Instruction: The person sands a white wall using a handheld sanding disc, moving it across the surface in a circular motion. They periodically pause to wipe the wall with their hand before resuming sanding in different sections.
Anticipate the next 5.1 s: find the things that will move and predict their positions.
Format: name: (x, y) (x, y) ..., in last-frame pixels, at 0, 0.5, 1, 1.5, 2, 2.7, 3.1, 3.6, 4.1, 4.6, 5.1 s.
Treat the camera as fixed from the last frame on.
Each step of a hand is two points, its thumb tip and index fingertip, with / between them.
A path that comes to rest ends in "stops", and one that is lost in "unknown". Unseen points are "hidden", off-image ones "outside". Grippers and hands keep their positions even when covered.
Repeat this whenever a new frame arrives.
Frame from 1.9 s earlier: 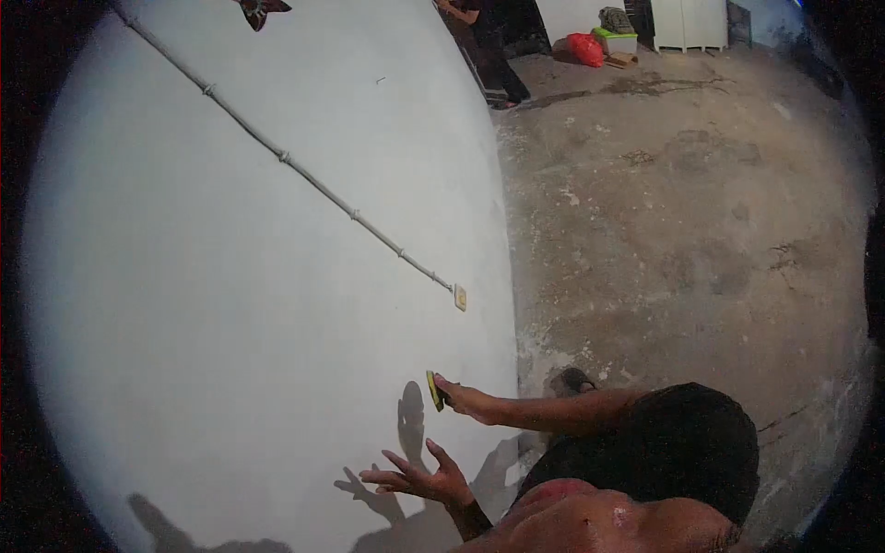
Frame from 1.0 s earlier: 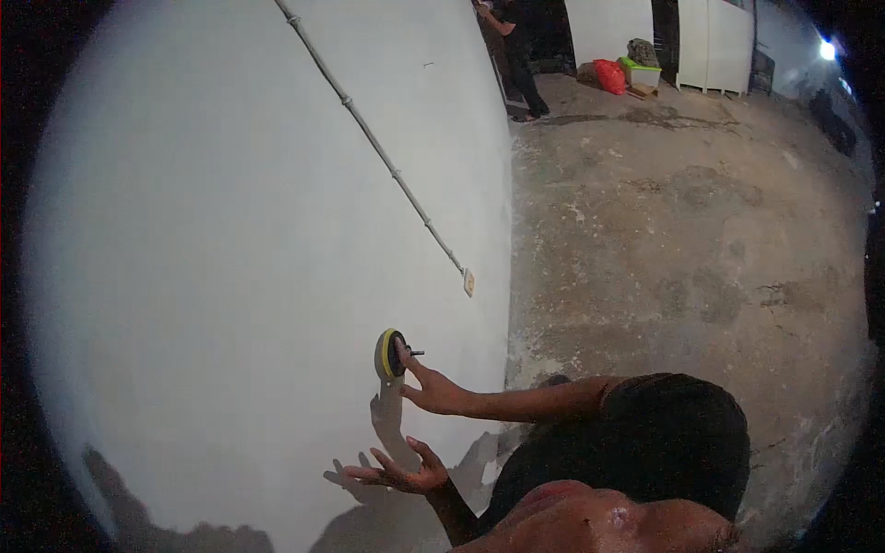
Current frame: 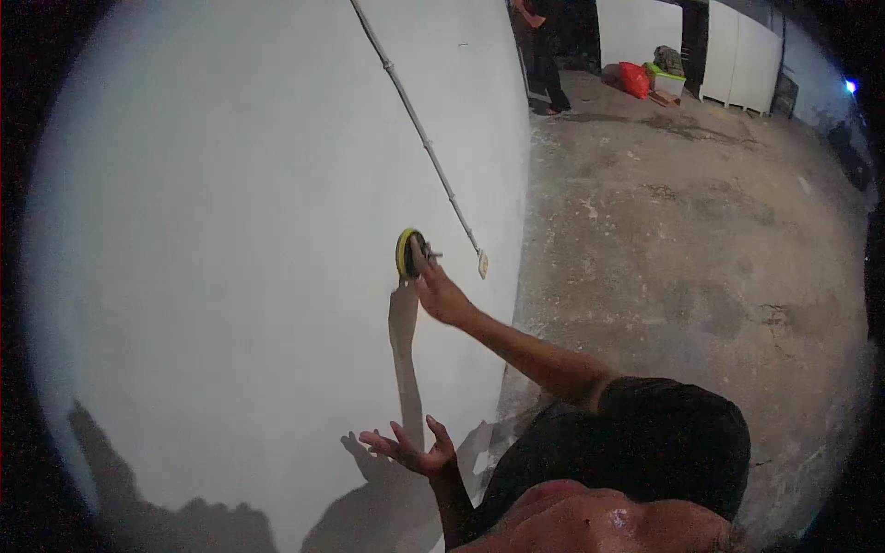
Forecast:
yellow and black sanding disc: (411, 254) (405, 255) (398, 281) (404, 251) (503, 254) (580, 230) (542, 208) (464, 223) (439, 221) (434, 220) (436, 197)
right hand: (416, 281)/(416, 239) (409, 286)/(413, 240) (408, 315)/(402, 266) (409, 287)/(409, 237) (506, 255)/(503, 246) (586, 223)/(585, 226) (547, 208)/(545, 211) (464, 241)/(468, 217) (441, 260)/(438, 218) (442, 256)/(434, 223) (439, 224)/(436, 194)

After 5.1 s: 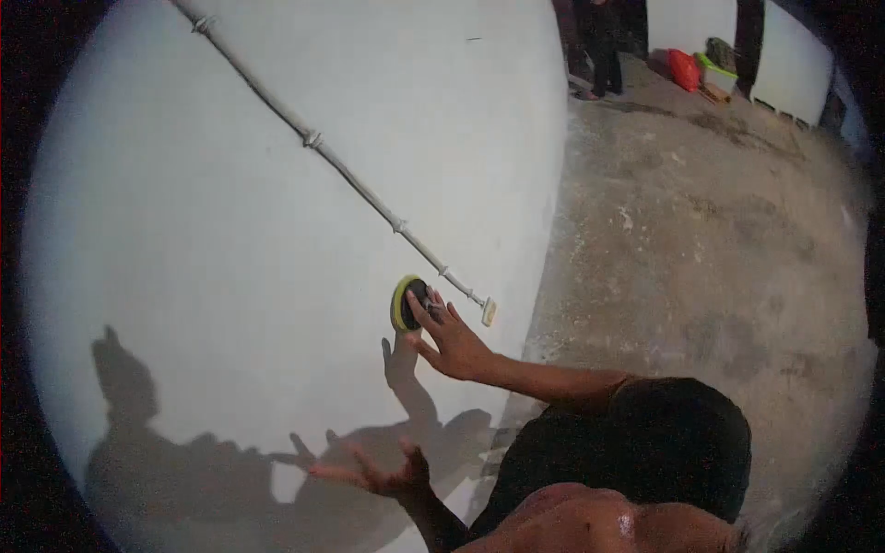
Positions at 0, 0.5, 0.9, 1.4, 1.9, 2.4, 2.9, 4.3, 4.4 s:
yellow and black sanding disc: (409, 303) (375, 321) (363, 351) (356, 406) (365, 406) (373, 385) (449, 419) (597, 332) (599, 332)
right hand: (409, 344)/(412, 294) (366, 364)/(377, 306) (356, 386)/(369, 332) (357, 437)/(363, 391) (365, 435)/(372, 392) (373, 410)/(378, 368) (460, 439)/(440, 426) (592, 344)/(590, 327) (592, 339)/(594, 326)

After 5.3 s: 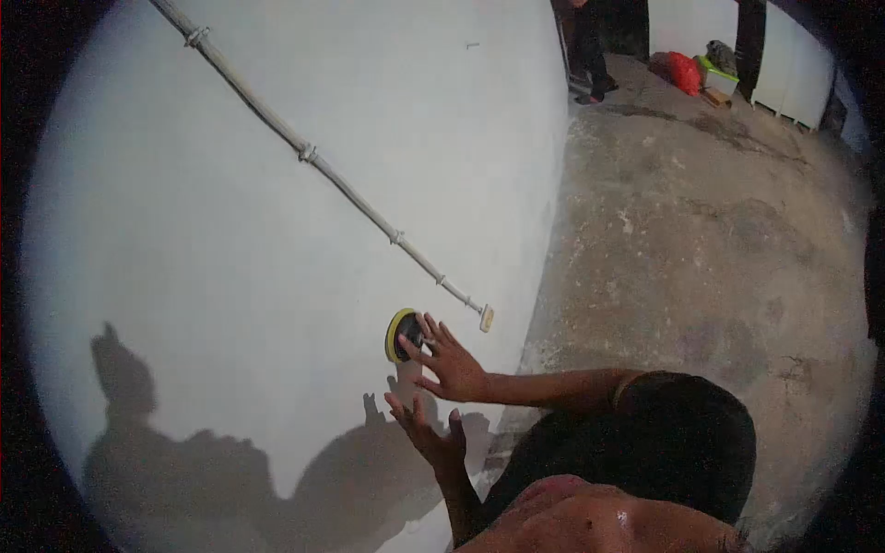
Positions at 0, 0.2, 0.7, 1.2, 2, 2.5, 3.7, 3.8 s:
yellow and black sanding disc: (405, 335) (402, 303) (400, 310) (388, 342) (381, 347) (388, 322) (392, 295) (386, 319)
left hand: (460, 412)/(414, 395) (456, 414)/(412, 398) (463, 415)/(423, 398) (441, 450)/(404, 429) (435, 479)/(414, 455) (437, 474)/(416, 453) stops
right hand: (413, 378)/(400, 337) (404, 348)/(401, 302) (395, 357)/(396, 311) (390, 374)/(389, 331) (378, 370)/(388, 333) (383, 341)/(397, 305) (385, 318)/(396, 282) (384, 340)/(389, 304)

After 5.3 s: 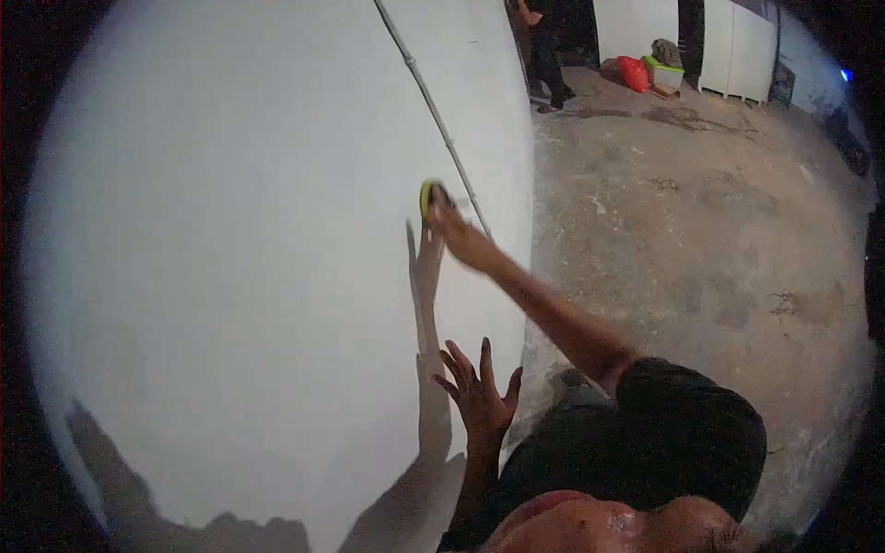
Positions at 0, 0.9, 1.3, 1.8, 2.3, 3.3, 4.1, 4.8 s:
yellow and black sanding disc: (434, 203) (441, 238) (445, 236) (459, 224) (477, 222) (485, 252) (475, 236) (452, 234)
left hand: (519, 370)/(482, 340) (509, 369)/(483, 344) (518, 365)/(493, 337) (536, 345)/(505, 316) (537, 318)/(501, 291) (555, 300)/(492, 291) (537, 393)/(487, 371) (493, 416)/(457, 392)
right hand: (431, 217)/(438, 192) (437, 251)/(443, 219) (443, 239)/(450, 215) (457, 242)/(461, 216) (470, 249)/(472, 214) (477, 277)/(486, 238) (471, 247)/(474, 230) (449, 241)/(457, 221)

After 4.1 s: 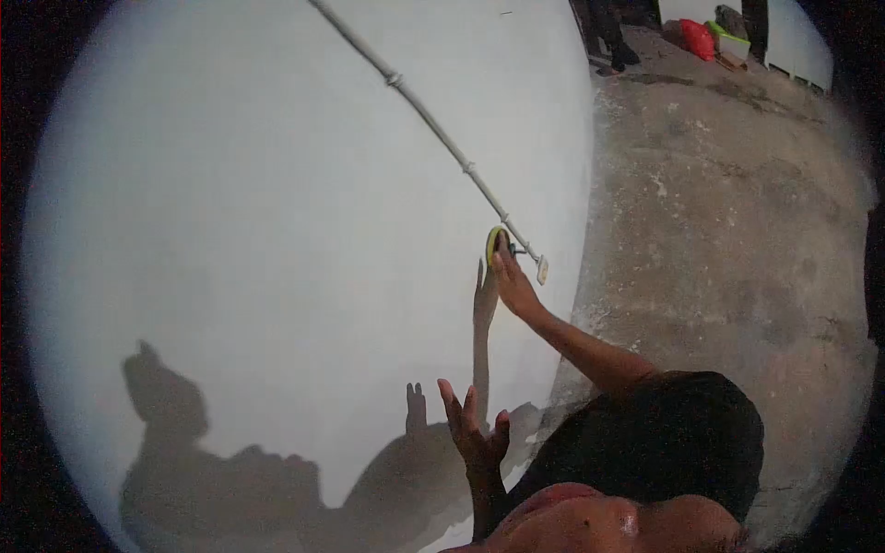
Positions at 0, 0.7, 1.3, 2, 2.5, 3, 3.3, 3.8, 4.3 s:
yellow and black sanding disc: (498, 249) (477, 245) (453, 280) (444, 249) (443, 244) (457, 208) (460, 239) (461, 236) (455, 264)
left hand: (508, 410)/(470, 387) (486, 412)/(459, 390) (487, 407)/(465, 385) (491, 410)/(467, 389) (492, 407)/(470, 386) (493, 408)/(473, 385) (485, 388)/(462, 366) (498, 384)/(476, 361) (497, 382)/(475, 361)
right hand: (491, 262)/(499, 240) (472, 254)/(484, 230) (450, 294)/(463, 261) (438, 267)/(453, 231) (436, 263)/(445, 226) (447, 225)/(460, 193) (448, 261)/(456, 226) (456, 252)/(468, 225) (452, 283)/(462, 251)

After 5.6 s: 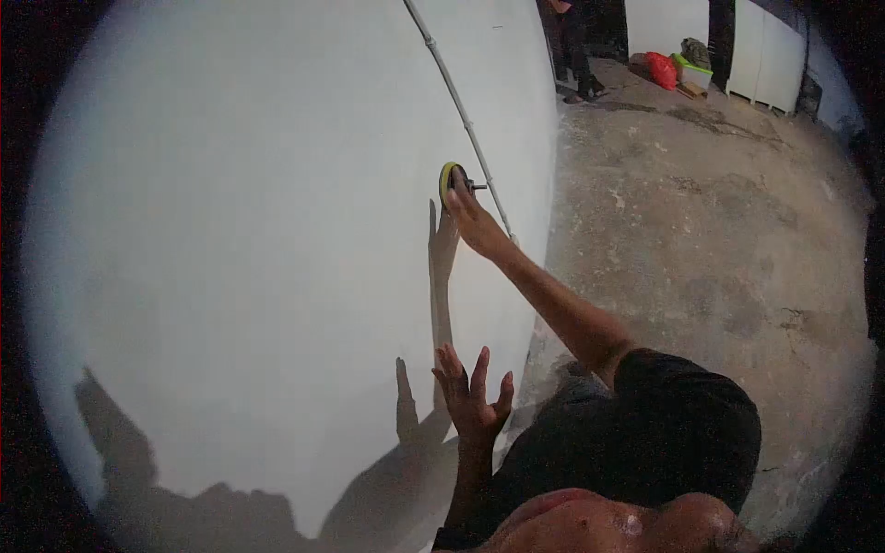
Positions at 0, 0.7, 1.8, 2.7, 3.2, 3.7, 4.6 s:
yellow and black sanding disc: (454, 187) (453, 187) (402, 159) (420, 87) (420, 92) (399, 117) (408, 109)
right hand: (448, 199)/(458, 174) (445, 210)/(456, 177) (383, 210)/(390, 159) (399, 129)/(410, 84) (399, 129)/(407, 89) (381, 159)/(398, 105) (385, 161)/(401, 102)

